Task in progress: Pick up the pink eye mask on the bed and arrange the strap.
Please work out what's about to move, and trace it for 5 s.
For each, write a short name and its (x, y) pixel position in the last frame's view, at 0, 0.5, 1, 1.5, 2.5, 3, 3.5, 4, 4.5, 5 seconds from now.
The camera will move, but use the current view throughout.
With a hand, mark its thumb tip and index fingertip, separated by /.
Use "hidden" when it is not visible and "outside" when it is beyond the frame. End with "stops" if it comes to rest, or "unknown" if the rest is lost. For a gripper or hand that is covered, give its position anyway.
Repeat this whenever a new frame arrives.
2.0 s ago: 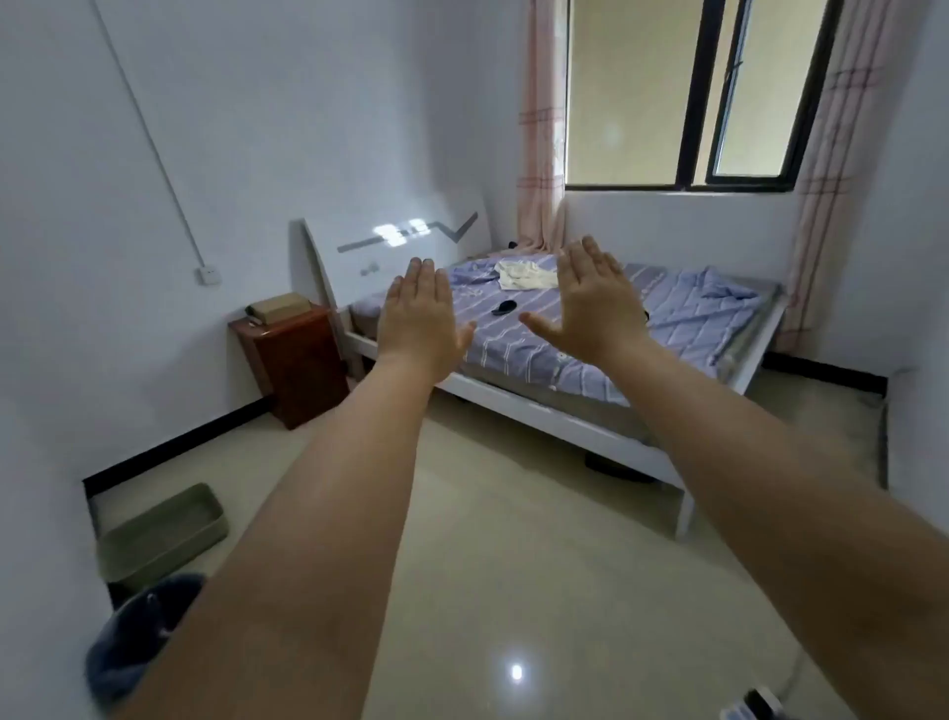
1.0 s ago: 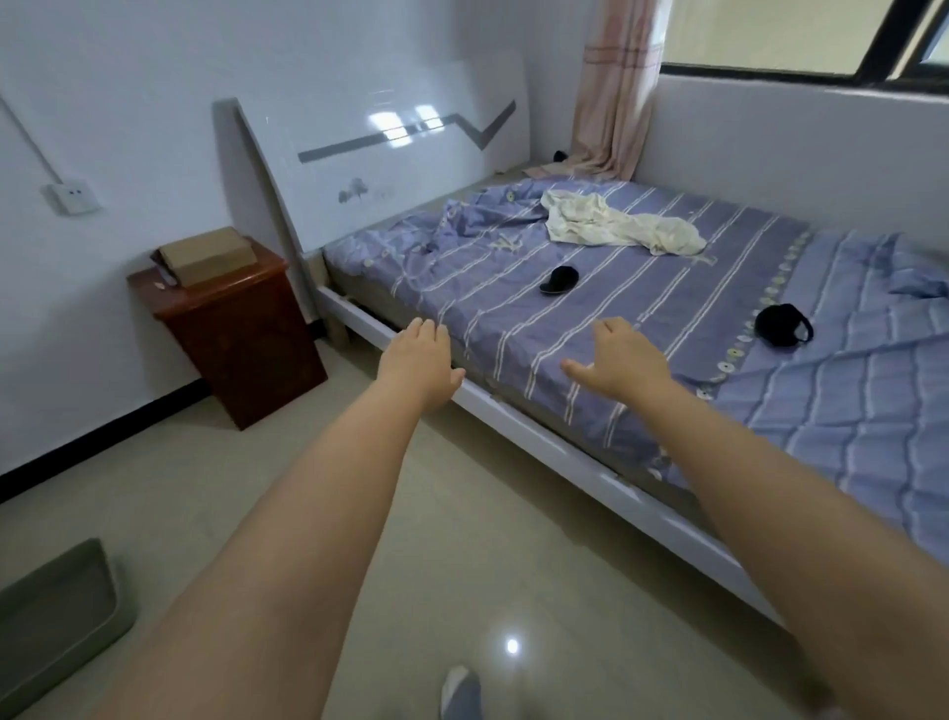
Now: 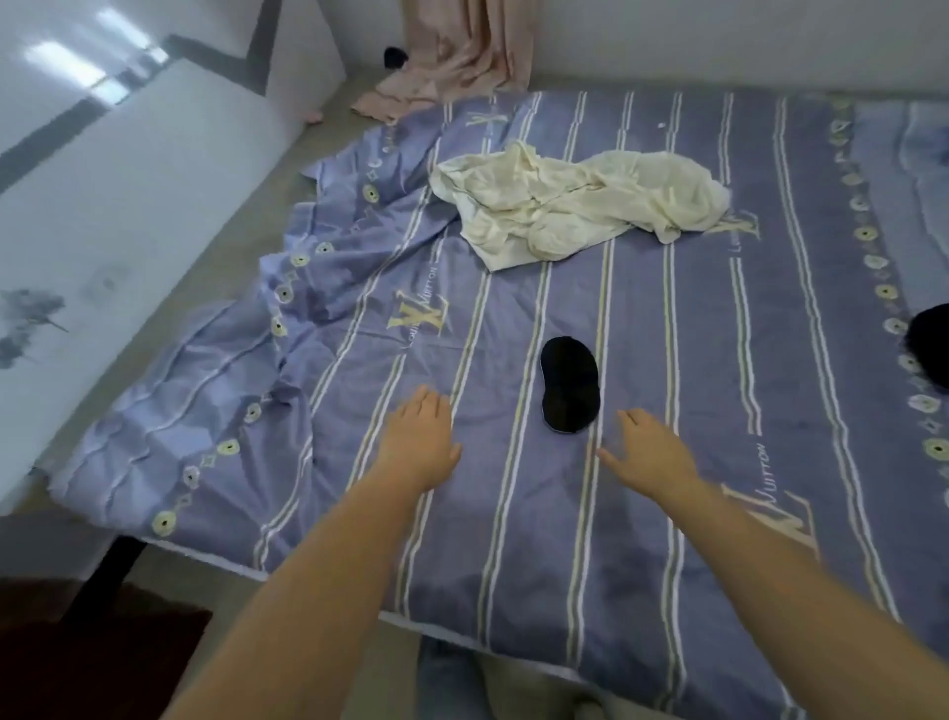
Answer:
pink eye mask: (569, 384) (567, 387) (540, 420) (529, 428) (524, 444) (511, 343) (491, 172) (509, 32) (541, 67) (541, 9)
left hand: (459, 437)/(439, 388) (484, 432)/(475, 397) (508, 441)/(518, 439) (509, 445)/(506, 451) (509, 415)/(517, 421) (523, 302)/(524, 309) (521, 37)/(473, 41) outside outside outside
right hand: (599, 449)/(618, 427) (570, 439)/(562, 409) (529, 479)/(535, 467) (576, 449)/(569, 445) (555, 422)/(548, 407) (577, 279)/(563, 281) (588, 66)/(568, 84) outside outside outside

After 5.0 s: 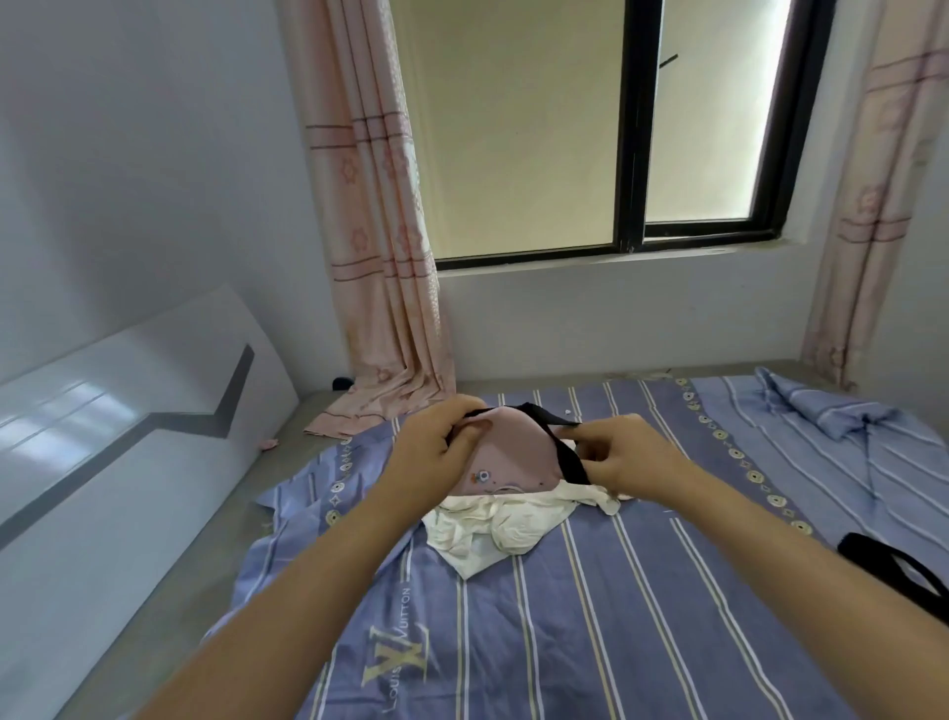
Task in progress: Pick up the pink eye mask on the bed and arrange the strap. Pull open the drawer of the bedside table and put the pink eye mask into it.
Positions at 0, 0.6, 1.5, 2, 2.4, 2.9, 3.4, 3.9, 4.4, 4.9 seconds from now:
pink eye mask: (507, 453) (493, 446) (486, 486) (315, 708) hidden hidden hidden hidden hidden hidden
left hand: (481, 418)/(491, 414) (454, 411)/(465, 407) (460, 445)/(469, 444) (281, 715)/(276, 676) unknown
right hand: (553, 454)/(540, 429) (560, 426)/(536, 458) (519, 458)/(514, 465) (350, 663)/(340, 621) unknown

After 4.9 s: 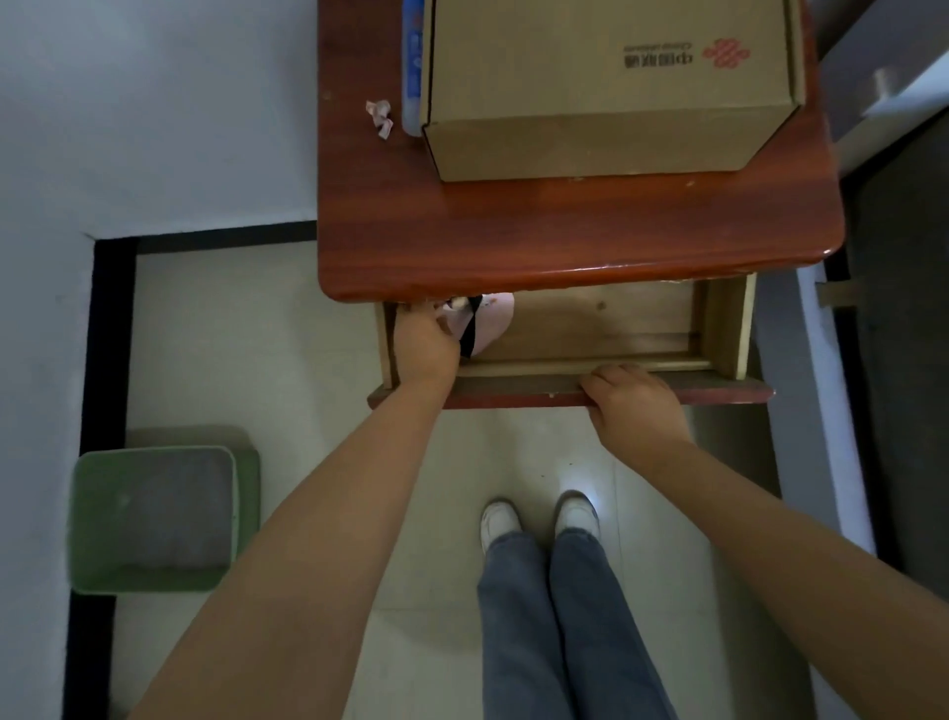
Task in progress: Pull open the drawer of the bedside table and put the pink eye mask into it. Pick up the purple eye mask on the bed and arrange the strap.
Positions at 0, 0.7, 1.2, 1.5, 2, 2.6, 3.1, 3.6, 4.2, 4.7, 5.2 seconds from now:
wooden bedside table drawer: (569, 361) (578, 342) stops
left hand: (436, 315)/(439, 309) (522, 409)/(522, 358) unknown
right hand: (595, 398)/(583, 385) (587, 425)/(594, 371) unknown

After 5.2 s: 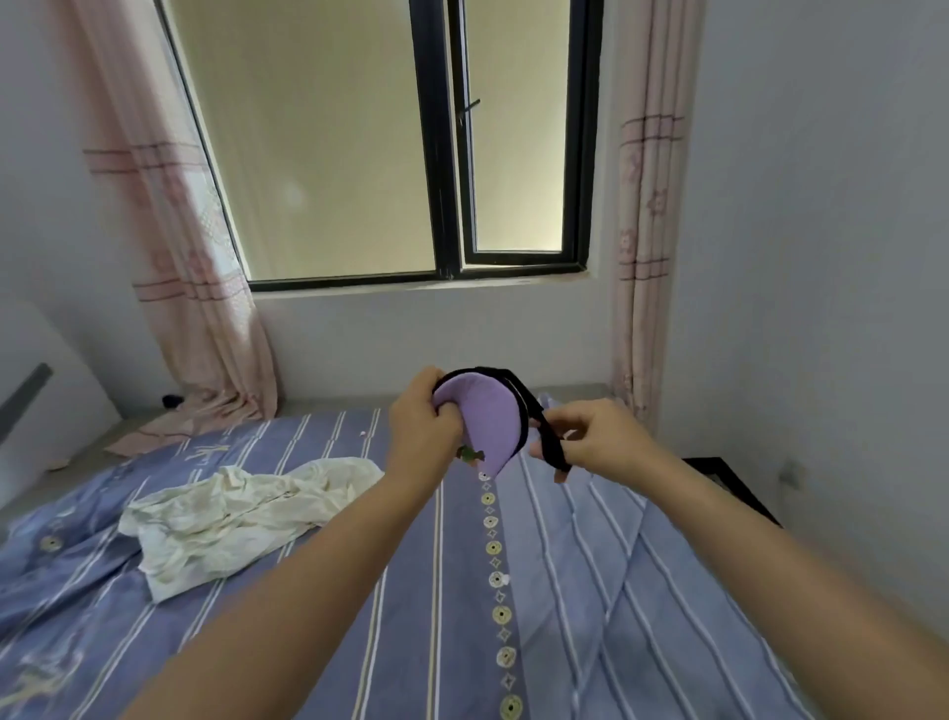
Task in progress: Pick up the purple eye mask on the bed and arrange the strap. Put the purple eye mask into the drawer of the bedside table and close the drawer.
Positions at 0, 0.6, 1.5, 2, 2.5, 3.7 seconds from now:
purple eye mask: (485, 419) (445, 444) outside hidden hidden hidden
left hand: (443, 409)/(455, 404) (435, 473)/(479, 455) outside/(0, 719) unknown
right hand: (523, 451)/(517, 440) (476, 452)/(475, 456) (50, 706)/(50, 716) unknown

